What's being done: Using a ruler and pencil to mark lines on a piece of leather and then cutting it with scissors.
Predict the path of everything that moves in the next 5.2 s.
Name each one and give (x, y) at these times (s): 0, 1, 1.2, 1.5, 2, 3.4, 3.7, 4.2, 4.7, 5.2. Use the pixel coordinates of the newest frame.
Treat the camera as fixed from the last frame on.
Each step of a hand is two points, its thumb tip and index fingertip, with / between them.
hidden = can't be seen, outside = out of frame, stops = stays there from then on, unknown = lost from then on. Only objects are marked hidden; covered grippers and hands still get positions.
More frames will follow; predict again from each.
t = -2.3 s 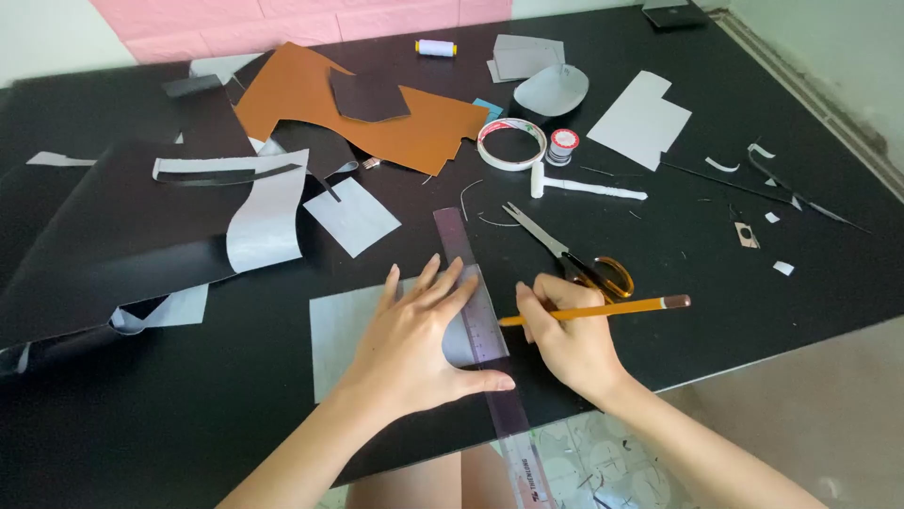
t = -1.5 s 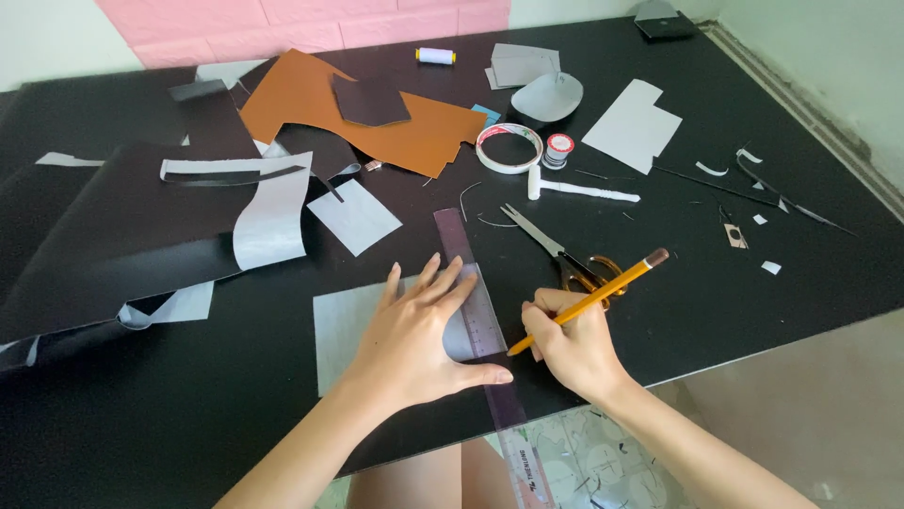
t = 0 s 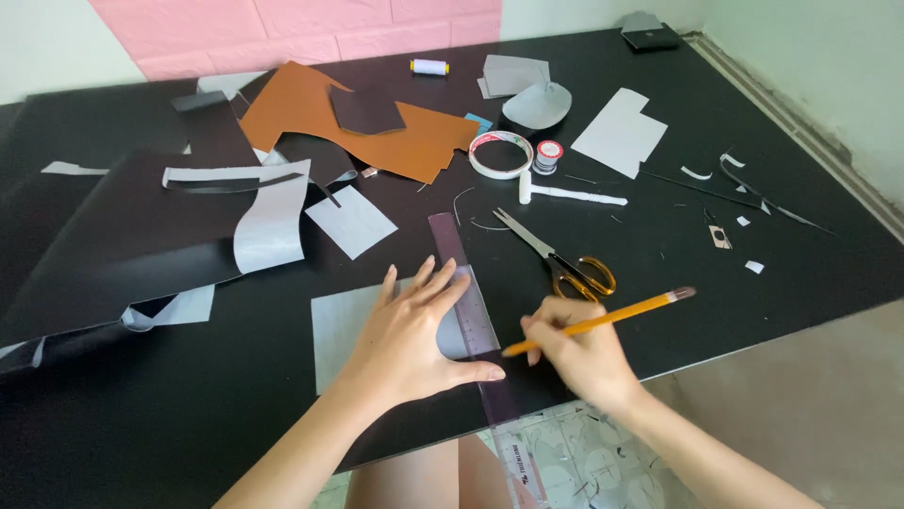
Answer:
rectangular leather piece, grey back and black face: (393, 328) (399, 323) (391, 336) (368, 287) (359, 223) (441, 366) (439, 360) (424, 352) (392, 335) (390, 311)
translucent purple ruler: (486, 359) (491, 311) (447, 289) stops
orange pencil: (599, 321) (461, 260) (444, 250) (394, 256) stops
scissors with orange and black handles: (555, 260) (555, 260) (555, 260) (546, 266) (482, 280) (531, 296) (531, 296) (531, 296) (531, 296) (543, 272)
left hand: (502, 374)/(466, 283) (429, 329)/(382, 273) (412, 323)/(377, 291) (353, 271)/(350, 251) (342, 199)/(335, 186) (479, 322)/(475, 296) (469, 317)/(472, 292) (452, 306)/(453, 263) (419, 297)/(420, 277) (396, 278)/(404, 260)
right hand: (529, 321)/(527, 352) (475, 283)/(481, 252) (502, 270)/(511, 233) (538, 277)/(540, 254) (447, 240)/(458, 200) (522, 267)/(529, 236) (496, 257)/(503, 229) (622, 253)/(682, 204) (563, 341)/(549, 299) (579, 312)/(553, 263)

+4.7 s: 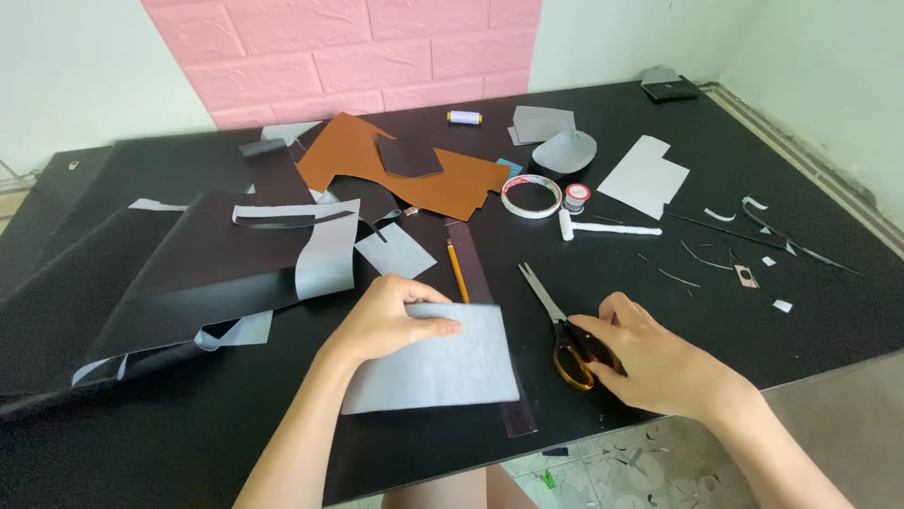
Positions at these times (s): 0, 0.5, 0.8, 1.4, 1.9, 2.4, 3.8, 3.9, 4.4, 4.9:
rectangular leather piece, grey back and black face: (432, 359) (431, 337) (431, 328) (428, 315) (465, 269) (443, 245) (396, 208) stops
scissors with orange and black handles: (562, 327) (573, 304) (574, 287) (499, 244) (569, 213) (567, 218) (511, 266) stops
left hand: (459, 324)/(458, 306) (438, 306)/(444, 290) (435, 300)/(436, 287) (441, 291)/(437, 275) (429, 281)/(419, 264) (398, 246)/(401, 254) (341, 223)/(338, 215) stops
right hand: (594, 371)/(579, 330) (609, 343)/(582, 295) (605, 315)/(585, 270) (472, 286)/(475, 243) (518, 232)/(552, 202) (513, 232)/(543, 204) (492, 288)/(484, 261) (493, 286)/(486, 260) (492, 286)/(487, 258) (489, 291)/(492, 264)

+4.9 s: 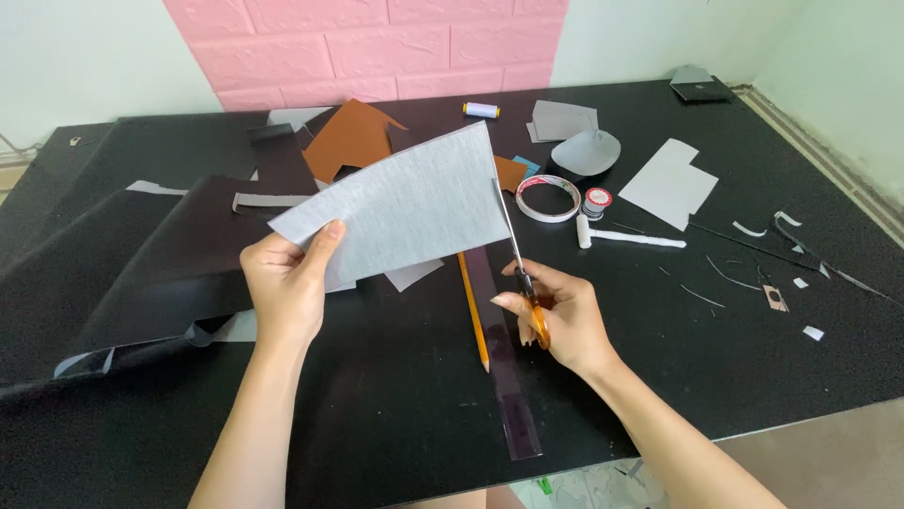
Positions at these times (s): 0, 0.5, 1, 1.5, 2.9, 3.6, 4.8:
rectangular leather piece, grey back and black face: (401, 206) (400, 206) (422, 223) (423, 222) (428, 227) (441, 237) (436, 235)
scissors with orange and black handles: (521, 270) (525, 279) (531, 272) (531, 268) (539, 272) (545, 264) (540, 264)
left hand: (341, 219)/(338, 207) (341, 220)/(339, 208) (366, 224)/(367, 224) (366, 224)/(370, 228) (378, 230)/(380, 239) (393, 244)/(387, 254) (383, 241)/(382, 246)
right hand: (499, 302)/(504, 273) (501, 300)/(497, 275) (512, 296)/(506, 265) (516, 292)/(508, 265) stops

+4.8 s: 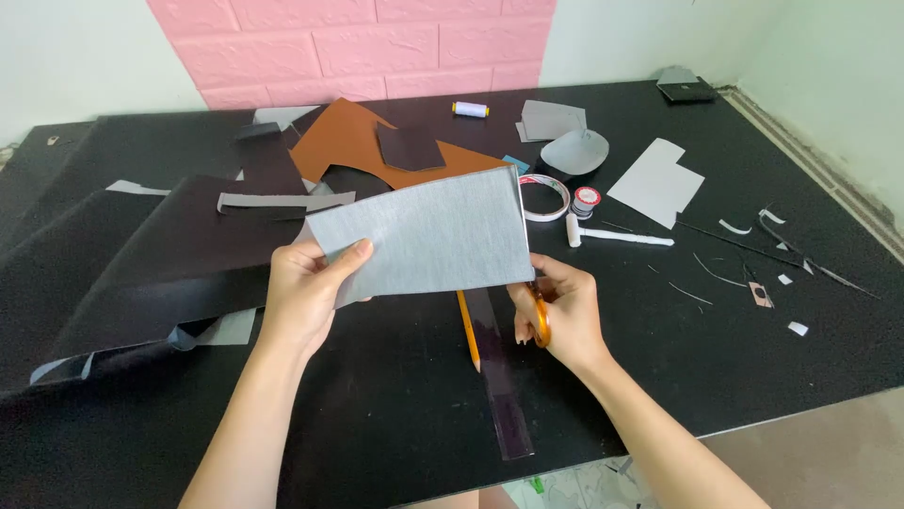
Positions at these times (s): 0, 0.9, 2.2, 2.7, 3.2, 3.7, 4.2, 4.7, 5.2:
rectangular leather piece, grey back and black face: (427, 235) (436, 251) (413, 238) (415, 239) (396, 215) stops
scissors with orange and black handles: (531, 263) (536, 261) (538, 241) (695, 268) (545, 258) (518, 277) stops
left hand: (373, 240)/(372, 246) (389, 248)/(384, 256) (363, 237)/(362, 237) (361, 245)/(365, 232) (350, 220)/(347, 215) stops
right hand: (509, 285)/(500, 255) (516, 289)/(510, 252) (505, 277)/(538, 226) (637, 288)/(705, 262) (518, 276)/(527, 235) (497, 300)/(502, 258) stops

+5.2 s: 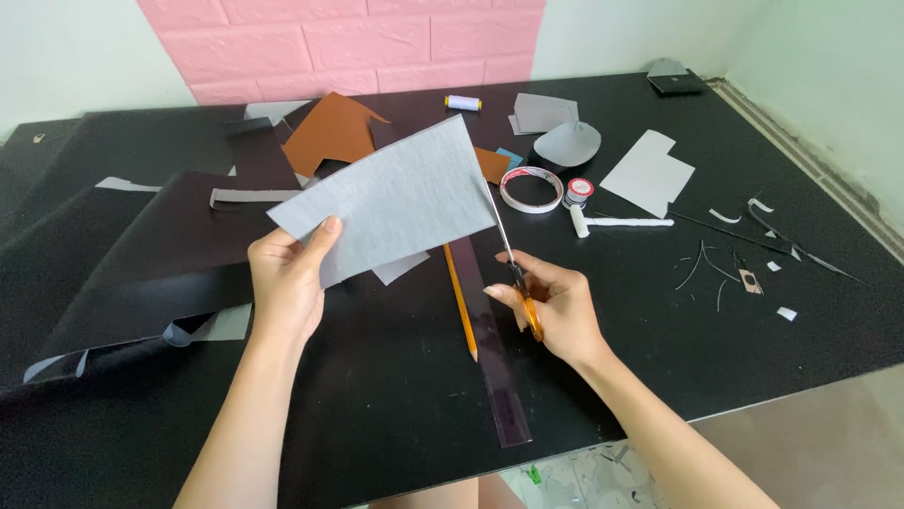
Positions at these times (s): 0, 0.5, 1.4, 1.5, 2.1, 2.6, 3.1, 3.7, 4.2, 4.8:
rectangular leather piece, grey back and black face: (394, 201) (396, 203) (420, 218) (421, 217) (419, 219) (426, 227) (429, 228) (431, 230) (439, 240) (439, 239)
scissors with orange and black handles: (514, 266) (514, 266) (523, 261) (523, 260) (523, 260) (529, 264) stops
left hand: (342, 214)/(340, 202) (344, 218)/(342, 206) (372, 225)/(372, 217) (371, 226)/(371, 217) (367, 227)/(366, 215) (377, 233)/(375, 226) (379, 233)/(376, 229) (379, 234)/(376, 229) (386, 239)/(384, 240) (385, 237)/(384, 237)
right hand: (494, 295)/(501, 256) (492, 295)/(499, 262) (505, 281)/(506, 251) (505, 281)/(506, 249) (507, 289)/(508, 253) (510, 286)/(508, 246) (511, 282)/(513, 240) (511, 280)/(513, 240) (517, 281)/(518, 239) (517, 286)/(521, 244)

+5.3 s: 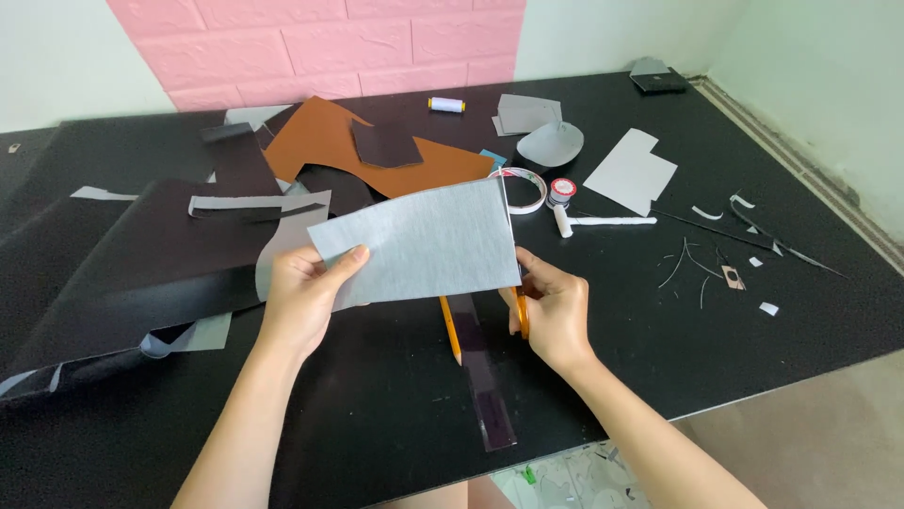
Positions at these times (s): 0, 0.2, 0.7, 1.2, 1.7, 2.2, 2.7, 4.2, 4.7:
rectangular leather piece, grey back and black face: (421, 242) (421, 241) (421, 243) (423, 251) (427, 256) (418, 257) (386, 226) (407, 242) (429, 273)
scissors with orange and black handles: (514, 257) (514, 257) (515, 258) (520, 259) (523, 256) (613, 241) (525, 289) (559, 280) (559, 280)
left hand: (373, 244)/(372, 247) (372, 242)/(368, 246) (374, 243)/(371, 247) (378, 247)/(374, 250) (383, 250)/(378, 255) (372, 248)/(370, 248) (337, 233)/(338, 234) (351, 226)/(358, 214) (410, 269)/(384, 195)
right hand: (502, 286)/(510, 242) (502, 286)/(513, 242) (495, 286)/(507, 241) (505, 298)/(504, 243) (508, 291)/(506, 241) (577, 236)/(600, 210) (541, 312)/(525, 271) (449, 228)/(449, 217) (449, 248)/(418, 254)

